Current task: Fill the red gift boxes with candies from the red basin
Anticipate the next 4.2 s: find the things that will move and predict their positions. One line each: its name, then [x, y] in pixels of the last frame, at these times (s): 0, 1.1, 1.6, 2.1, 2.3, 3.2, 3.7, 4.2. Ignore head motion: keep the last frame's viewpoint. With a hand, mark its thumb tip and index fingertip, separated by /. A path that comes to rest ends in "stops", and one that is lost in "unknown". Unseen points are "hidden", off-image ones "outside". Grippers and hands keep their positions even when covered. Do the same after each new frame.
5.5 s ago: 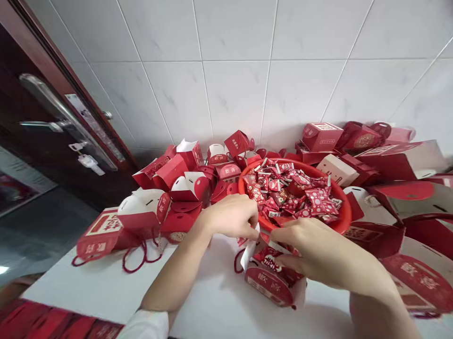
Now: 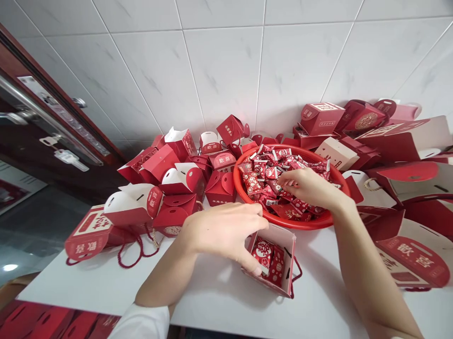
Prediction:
red gift box with cord handle: [271, 260] [271, 263] [271, 258] [269, 256] [269, 255] [264, 251] stops
small candy with white label: hidden hidden hidden [281, 189] [283, 188] [285, 174] [362, 134] [286, 173]
left hand: [262, 275]/[261, 243] [259, 236]/[267, 236] [260, 222]/[268, 228] [258, 220]/[257, 226] [260, 221]/[256, 226] [283, 174]/[255, 194] [260, 170]/[262, 173] [281, 176]/[280, 164]
right hand: [288, 185]/[281, 192] [275, 199]/[272, 203] [278, 200]/[276, 201] [282, 195]/[271, 187] [284, 194]/[274, 188] [281, 179]/[283, 173] [353, 137]/[369, 131] [287, 177]/[280, 168]

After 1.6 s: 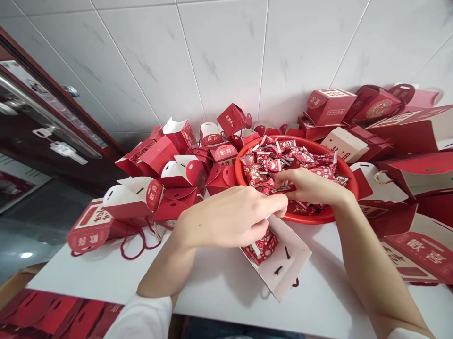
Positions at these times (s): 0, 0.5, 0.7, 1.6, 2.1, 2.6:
red gift box with cord handle: [276, 255] [274, 253] [273, 251] [268, 248] stops
small candy with white label: hidden [285, 182] [287, 181] [292, 166] [384, 120] [293, 165]
left hand: [263, 217]/[272, 223] [261, 215]/[261, 221] [263, 216]/[260, 221] [290, 166]/[259, 187] [263, 162]/[265, 165] [287, 168]/[285, 156]
right hand: [282, 194]/[279, 195] [286, 189]/[274, 180] [288, 187]/[277, 182] [288, 171]/[290, 164] [372, 123]/[393, 116] [294, 170]/[286, 159]

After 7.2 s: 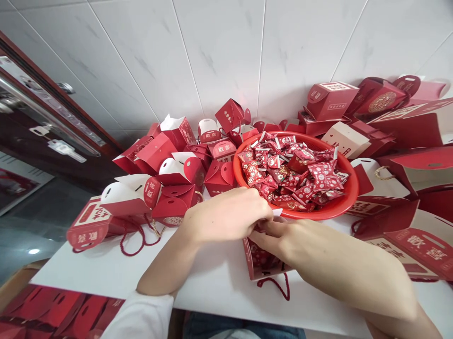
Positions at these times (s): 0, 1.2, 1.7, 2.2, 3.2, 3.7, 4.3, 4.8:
red gift box with cord handle: [268, 254] [319, 310] hidden hidden outside outside stops
red gift box with cord handle: [415, 245] [415, 245] [415, 245] [415, 245] [415, 245] [415, 245] [415, 245] [404, 230]
left hand: [251, 220]/[259, 237] [305, 234]/[312, 246] [346, 255]/[340, 242] outside outside [391, 302]/[426, 305] [358, 266]/[374, 245] [372, 238]/[385, 209]
right hand: [284, 243]/[263, 249] [299, 310]/[314, 292] outside unknown

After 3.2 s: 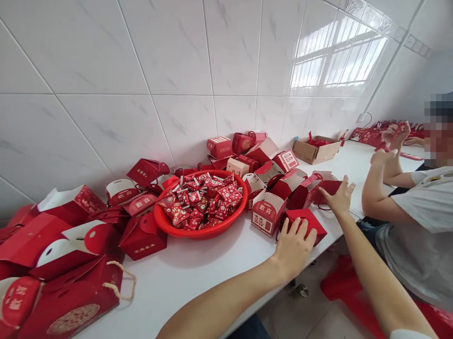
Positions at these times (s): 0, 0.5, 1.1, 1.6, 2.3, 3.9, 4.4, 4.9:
red gift box with cord handle: [324, 191] [308, 172] [308, 172] [308, 172] [308, 172] hidden hidden hidden
red gift box with cord handle: [268, 213] [268, 213] [268, 213] [267, 210] [239, 245] [194, 267] stops
dark red closed gift box: [304, 225] [304, 229] [301, 220] [298, 219] stops
left hand: [304, 247]/[312, 230] [271, 255]/[282, 244] [264, 246]/[267, 227] [264, 223]/[263, 202] [226, 263]/[227, 258] unknown
right hand: [316, 184]/[337, 175] [310, 234]/[333, 213] [287, 229]/[319, 210] [289, 232]/[313, 210] [253, 245]/[251, 216] unknown

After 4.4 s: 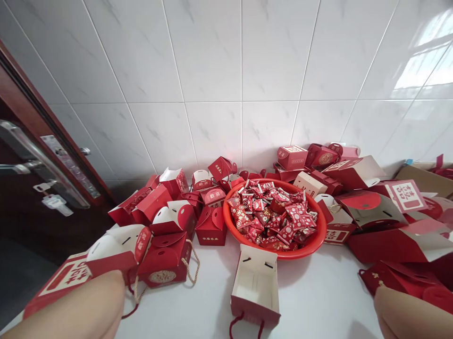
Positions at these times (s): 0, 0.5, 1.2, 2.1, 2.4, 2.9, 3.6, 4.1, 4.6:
red candy packet with white dots: hidden hidden hidden [267, 207] [268, 202] [260, 202] [267, 213] [270, 199] [279, 193]

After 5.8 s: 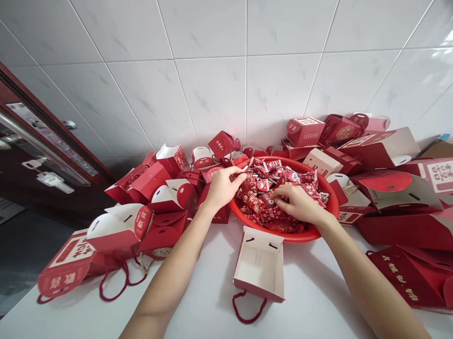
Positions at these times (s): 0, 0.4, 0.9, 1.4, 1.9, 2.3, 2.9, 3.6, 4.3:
dark red candy packet with gold lettering: hidden [267, 183] [267, 185] [264, 185] [261, 183] [262, 186] [263, 187] [260, 193] [263, 194]
left hand: [245, 174]/[247, 177] [261, 186]/[264, 186] [271, 195]/[260, 177] [274, 193]/[265, 177] [266, 191]/[265, 175] [267, 196]/[267, 179] [268, 199]/[268, 181] [266, 206]/[265, 193] [268, 209]/[262, 202]
right hand: [276, 200]/[270, 205] [285, 170]/[274, 183] [276, 179]/[279, 186] [276, 178]/[280, 182] [271, 181]/[277, 189] [272, 187]/[274, 203] [267, 199]/[270, 207] [265, 202]/[268, 213] [268, 202]/[283, 213]

